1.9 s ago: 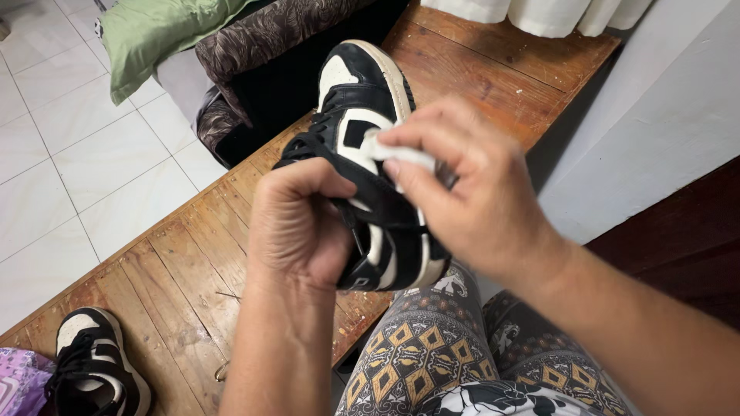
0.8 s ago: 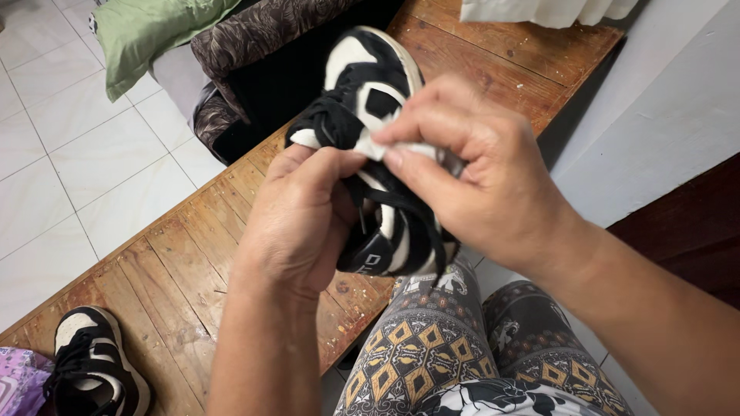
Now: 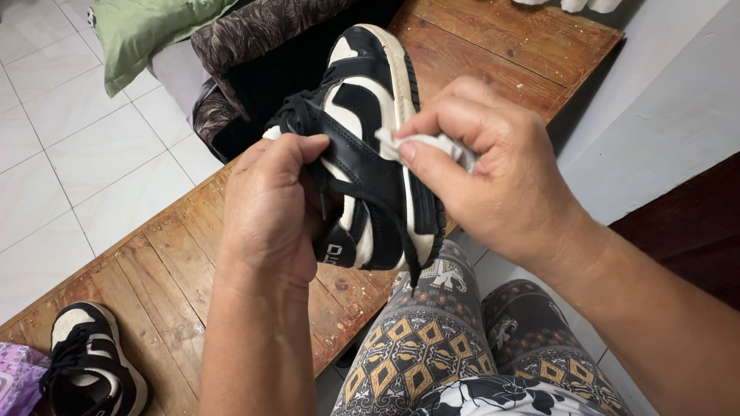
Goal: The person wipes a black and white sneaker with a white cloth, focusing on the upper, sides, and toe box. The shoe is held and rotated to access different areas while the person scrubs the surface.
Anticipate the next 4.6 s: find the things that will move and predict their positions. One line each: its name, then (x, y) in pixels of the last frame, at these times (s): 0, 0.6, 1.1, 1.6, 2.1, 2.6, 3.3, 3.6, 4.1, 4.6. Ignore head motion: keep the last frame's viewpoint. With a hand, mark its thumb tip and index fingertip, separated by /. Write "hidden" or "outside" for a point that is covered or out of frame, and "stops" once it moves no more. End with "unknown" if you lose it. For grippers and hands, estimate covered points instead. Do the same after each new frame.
black and white sneaker: (364, 150) (361, 159) (359, 145) (359, 145) (359, 123) (360, 137) (347, 130) stops
white cloth: (422, 146) (422, 142) (424, 122) (406, 133) (415, 107) (398, 120) (375, 144) (392, 158) (385, 143) (411, 149)
left hand: (316, 140)/(317, 139) (316, 145)/(318, 140) (311, 123)/(313, 135) (342, 152)/(336, 139) (378, 184)/(376, 107) (371, 183)/(370, 113) (364, 178)/(356, 94) (361, 176)/(351, 98) (366, 175)/(357, 96) (365, 172)/(350, 102)
right hand: (410, 149)/(408, 143) (401, 150)/(401, 139) (421, 117)/(407, 107) (398, 145)/(389, 130) (397, 117)/(392, 103) (387, 129)/(378, 113) (388, 152)/(359, 133) (389, 164)/(373, 154) (387, 154)/(375, 143) (394, 147)/(387, 134)

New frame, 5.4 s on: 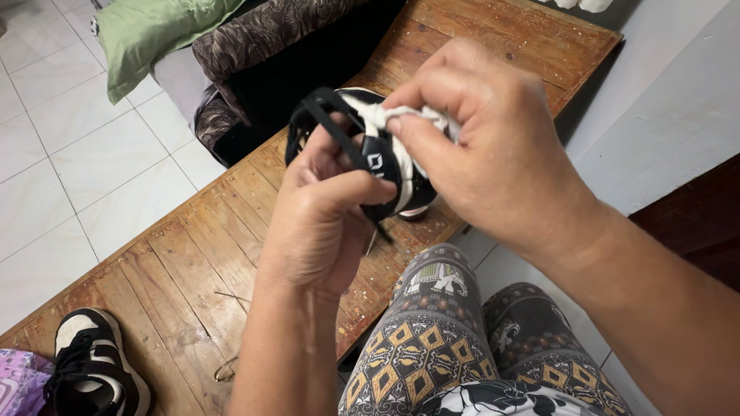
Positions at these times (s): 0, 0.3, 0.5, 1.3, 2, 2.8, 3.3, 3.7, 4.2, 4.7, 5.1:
black and white sneaker: (364, 148) (358, 145) (366, 150) (362, 155) (387, 153) (380, 160) (379, 162) (383, 156) (386, 132) (379, 152) (368, 180)
white cloth: (410, 116) (402, 147) (406, 122) (380, 133) (425, 102) (427, 116) (427, 114) (417, 86) (442, 57) (405, 95) (384, 106)
left hand: (388, 183)/(380, 114) (372, 168)/(362, 117) (382, 168)/(371, 120) (370, 186)/(374, 124) (374, 174)/(371, 118) (368, 153)/(352, 106) (358, 133)/(355, 121) (343, 115)/(366, 116) (381, 134)/(382, 116) (364, 116)/(374, 119) (343, 111)/(362, 131)
right hand: (390, 116)/(385, 112) (396, 142)/(394, 136) (398, 125)/(399, 123) (381, 134)/(376, 134) (405, 96)/(401, 88) (410, 111)/(409, 104) (401, 114)/(404, 99) (410, 99)/(410, 90) (420, 63)/(421, 60) (388, 96)/(390, 92) (377, 108)/(373, 104)

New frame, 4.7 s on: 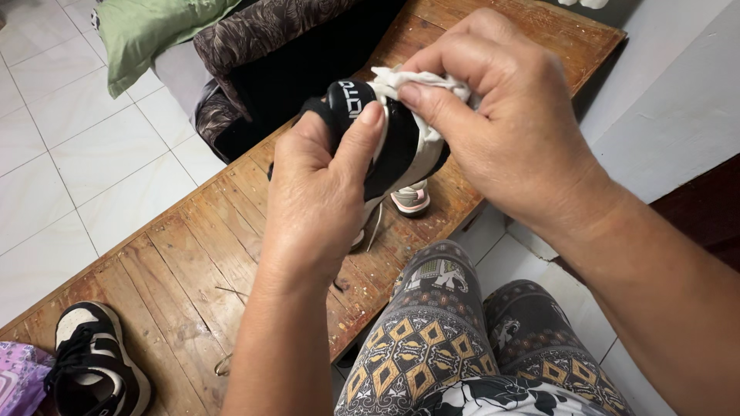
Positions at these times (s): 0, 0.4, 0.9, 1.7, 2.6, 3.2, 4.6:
black and white sneaker: (387, 144) (375, 173) (374, 163) (387, 213) (392, 223) (375, 223) (382, 226)
white cloth: (416, 86) (395, 97) (395, 72) (406, 83) (405, 106) (398, 154) (405, 93)
left hand: (374, 107)/(383, 111) (352, 102)/(369, 124) (380, 102)/(390, 96) (378, 114)/(397, 110) (366, 108)/(388, 108) (324, 107)/(341, 107) (343, 107)/(348, 108)
right hand: (399, 87)/(401, 82) (388, 99)/(384, 95) (385, 87)/(384, 67) (400, 91)/(392, 84) (397, 119)/(399, 115) (380, 149)/(372, 126) (406, 110)/(407, 88)

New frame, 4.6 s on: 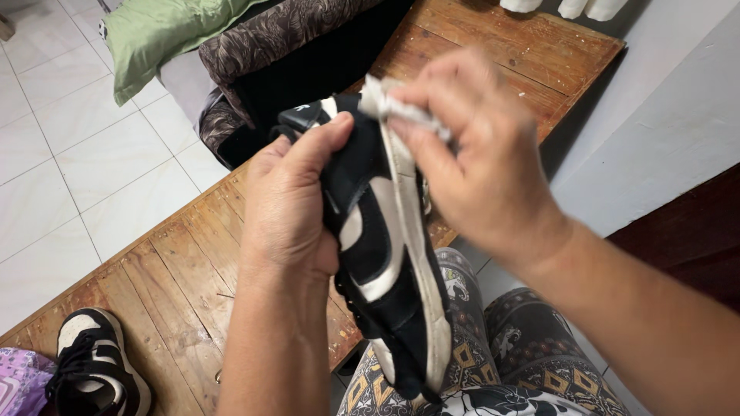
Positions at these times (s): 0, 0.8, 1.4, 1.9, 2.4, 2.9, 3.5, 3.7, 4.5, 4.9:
black and white sneaker: (379, 237) (382, 248) (383, 246) (391, 251) (388, 243) (389, 251) (391, 257) (390, 251) stops
white cloth: (399, 109) (407, 107) (414, 80) (375, 121) (389, 85) (370, 134) (374, 128) (385, 95) (395, 106) (372, 160)
left hand: (339, 122)/(345, 122) (342, 126)/(355, 128) (338, 114)/(357, 130) (311, 95)/(357, 118) (307, 103)/(351, 119) (312, 104)/(356, 121) (319, 105)/(365, 126) (320, 105)/(369, 122) (305, 108)/(345, 121) (295, 104)/(338, 116)
right hand: (400, 124)/(401, 104) (404, 115)/(408, 106) (409, 80)/(408, 72) (374, 128)/(362, 110) (382, 88)/(379, 83) (375, 143)/(380, 141) (363, 129)/(374, 126) (388, 88)/(385, 87) (365, 130)/(393, 114) (355, 145)/(336, 133)

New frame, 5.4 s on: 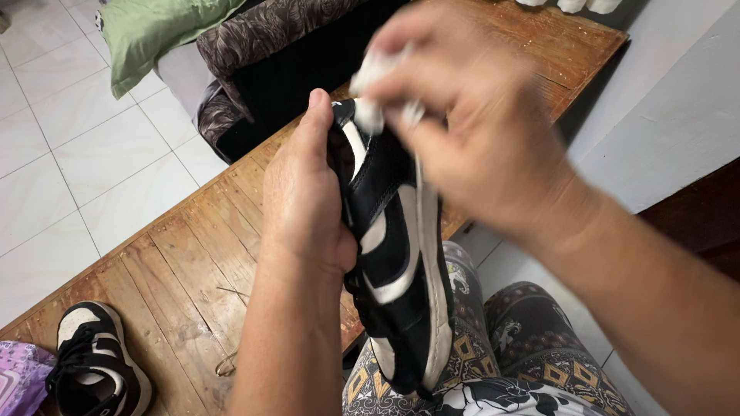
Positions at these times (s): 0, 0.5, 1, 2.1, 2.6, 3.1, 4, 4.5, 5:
black and white sneaker: (391, 243) (391, 242) (388, 248) (401, 257) (407, 229) (409, 231) (411, 219) (403, 190) (399, 172)
white cloth: (382, 86) (380, 93) (353, 156) (385, 93) (396, 117) (364, 141) (370, 130) (384, 100) (376, 102)
left hand: (313, 99)/(357, 119) (327, 92)/(376, 104) (311, 94)/(354, 119) (344, 114)/(358, 130) (322, 115)/(332, 119) (333, 106)/(348, 106) (332, 80)/(352, 96) (323, 91)/(360, 95) (306, 92)/(351, 87)
right hand: (366, 95)/(356, 98) (380, 117)/(371, 113) (362, 163)/(351, 171) (391, 114)/(388, 105) (370, 137)/(357, 120) (385, 167)/(376, 168) (383, 157)/(375, 152) (391, 129)/(379, 111) (387, 123)/(375, 112)

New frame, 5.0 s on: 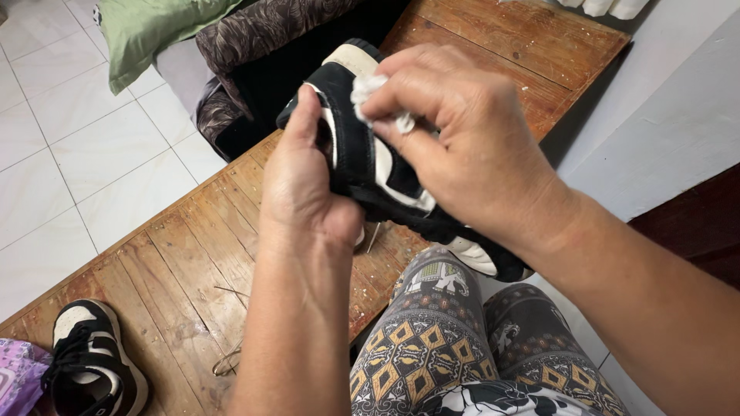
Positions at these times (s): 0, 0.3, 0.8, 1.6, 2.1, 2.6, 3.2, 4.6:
black and white sneaker: (399, 171) (412, 180) (414, 187) (399, 172) (383, 161) (378, 190) (376, 194) (401, 219)
white cloth: (377, 99) (393, 77) (385, 84) (433, 105) (449, 121) (405, 121) (417, 118) (411, 108)
left hand: (306, 89)/(351, 84) (322, 94)/(357, 94) (314, 98)/(348, 94) (275, 86)/(310, 78) (367, 71)/(361, 57) (320, 57)/(343, 69) (347, 53)/(364, 72) (314, 40)/(409, 91)
right hand: (388, 121)/(376, 109) (393, 90)/(383, 79) (392, 108)/(383, 96) (412, 128)/(406, 104) (433, 120)/(425, 102) (392, 131)/(376, 72) (401, 131)/(391, 111) (394, 111)/(399, 101)

